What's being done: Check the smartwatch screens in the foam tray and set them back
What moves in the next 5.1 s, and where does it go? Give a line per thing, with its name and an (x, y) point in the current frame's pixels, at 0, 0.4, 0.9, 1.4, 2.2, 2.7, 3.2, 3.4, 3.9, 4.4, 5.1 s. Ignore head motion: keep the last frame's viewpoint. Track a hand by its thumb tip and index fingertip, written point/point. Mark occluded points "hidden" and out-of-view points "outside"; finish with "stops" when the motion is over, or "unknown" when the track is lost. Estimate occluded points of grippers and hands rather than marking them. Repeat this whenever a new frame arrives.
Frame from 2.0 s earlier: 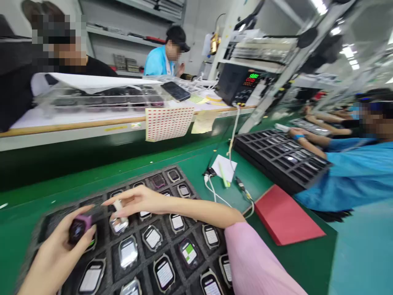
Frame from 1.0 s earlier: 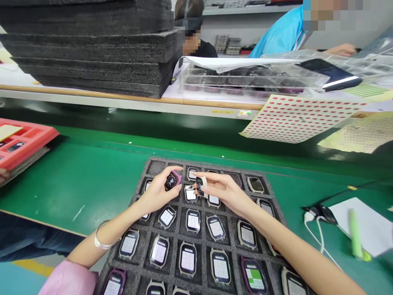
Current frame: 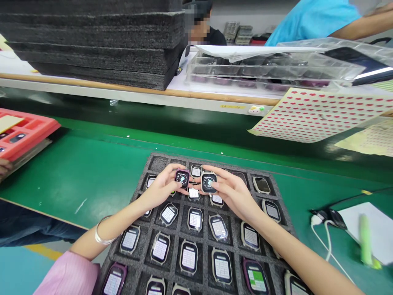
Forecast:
purple smartwatch: (182, 179) (181, 178) (161, 172) (157, 170) (157, 166) stops
silver smartwatch: (209, 182) (207, 182) (182, 166) (179, 169) stops
silver smartwatch: (217, 173) (217, 173) (217, 173) (217, 173) (217, 178) (219, 173) (205, 178) (205, 185) (207, 187) (206, 186) (206, 190)
purple smartwatch: (241, 178) (241, 178) (241, 178) (241, 178) (242, 179) (262, 179) (244, 185) (245, 194) (241, 200) (242, 200) (239, 199)
left hand: (183, 183)/(186, 170) (182, 182)/(184, 169) (167, 170)/(166, 163) (164, 169)/(162, 161) (221, 177)/(214, 175) (232, 168)/(223, 174) (225, 187)/(218, 172) (216, 193)/(219, 180) (218, 197)/(221, 179) (216, 196)/(220, 180) (217, 199)/(222, 184)
right hand: (210, 182)/(203, 165) (204, 190)/(200, 166) (178, 173)/(177, 161) (207, 165)/(205, 161) (236, 179)/(237, 177) (265, 165)/(254, 163) (249, 186)/(239, 166) (254, 195)/(238, 175) (249, 203)/(233, 183) (248, 202)/(233, 182) (244, 200)/(229, 182)

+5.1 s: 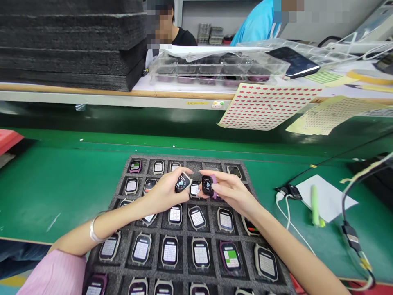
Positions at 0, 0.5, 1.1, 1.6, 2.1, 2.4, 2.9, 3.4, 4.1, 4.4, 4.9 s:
silver smartwatch: (182, 183) (180, 176) (184, 177) (185, 179) (186, 181) (186, 180) (187, 183) (185, 180) (168, 177) (169, 180) (170, 181)
purple smartwatch: (208, 185) (209, 184) (206, 184) (208, 183) (209, 184) (210, 182) (216, 169) stops
silver smartwatch: (234, 171) (234, 171) (234, 171) (234, 171) (234, 171) (234, 171) (234, 171) (233, 169) (204, 173) (206, 184) (206, 190)
left hand: (190, 189)/(194, 174) (184, 182)/(190, 167) (191, 182)/(190, 169) (187, 185)/(190, 171) (187, 188)/(192, 172) (188, 186)/(192, 170) (196, 183)/(194, 174) (195, 188)/(190, 168) (176, 183)/(173, 164) (179, 184)/(176, 166) (178, 185)/(176, 168)
right hand: (211, 185)/(199, 172) (212, 184)/(202, 170) (211, 180)/(199, 168) (209, 184)/(202, 168) (208, 189)/(203, 168) (209, 191)/(203, 168) (221, 171)/(219, 164) (227, 167)/(231, 171) (209, 172)/(200, 161) (211, 180)/(200, 172) (213, 188)/(201, 174)

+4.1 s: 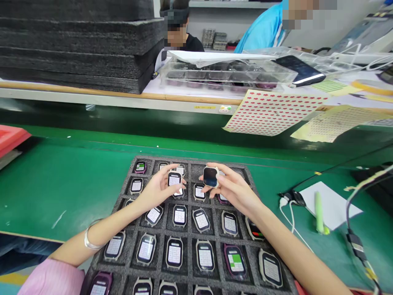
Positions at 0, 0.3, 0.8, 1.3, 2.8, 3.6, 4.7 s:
silver smartwatch: (174, 179) (176, 182) (176, 183) (177, 183) (179, 186) (178, 181) (183, 173)
silver smartwatch: (211, 176) (214, 187) (214, 193) (214, 192) (210, 188) (209, 181) (215, 176)
left hand: (182, 185)/(179, 166) (185, 186)/(182, 169) (184, 187)/(182, 170) (184, 189)/(182, 171) (185, 190)/(186, 176) (184, 187)/(186, 172) (191, 170)/(195, 163)
right hand: (216, 175)/(206, 165) (218, 184)/(206, 175) (220, 192)/(208, 178) (220, 191)/(206, 178) (216, 186)/(202, 173) (211, 185)/(204, 171) (213, 170)/(206, 161)

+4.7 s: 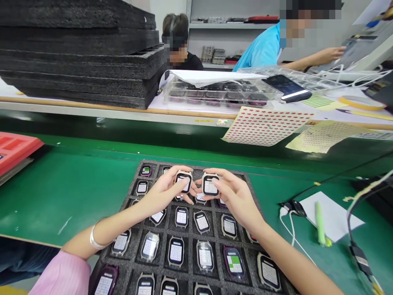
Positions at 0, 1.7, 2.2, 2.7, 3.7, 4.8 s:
silver smartwatch: (183, 182) hidden hidden (150, 193) (178, 182) (177, 181)
silver smartwatch: (211, 184) hidden hidden (210, 185) (208, 188) (206, 192)

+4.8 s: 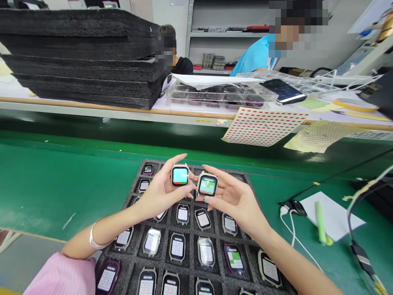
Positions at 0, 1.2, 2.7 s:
silver smartwatch: (180, 175) (201, 177) (206, 177)
purple smartwatch: (221, 178) (221, 178) (215, 169)
silver smartwatch: (208, 185) (240, 182) hidden
left hand: (192, 186)/(189, 155) (207, 186)/(204, 173) (191, 167)/(192, 152)
right hand: (205, 197)/(204, 165) (238, 186)/(235, 176) (218, 168)/(213, 155)

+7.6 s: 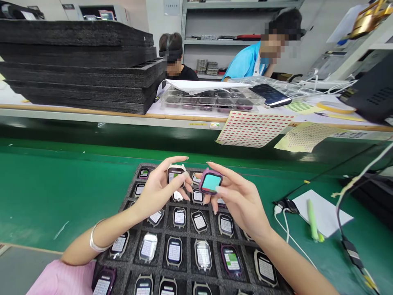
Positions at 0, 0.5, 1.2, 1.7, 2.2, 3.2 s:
silver smartwatch: hidden hidden (162, 172) (162, 172) (166, 167) (203, 172)
left hand: (188, 175)/(188, 158) (192, 184)/(185, 154) (184, 184)/(186, 172) (142, 176)/(149, 171) (151, 175)/(151, 167) (176, 174)/(184, 158)
right hand: (216, 185)/(210, 162) (208, 195)/(208, 162) (215, 183)/(210, 173) (168, 178)/(166, 172) (166, 175)/(166, 165) (211, 167)/(202, 163)

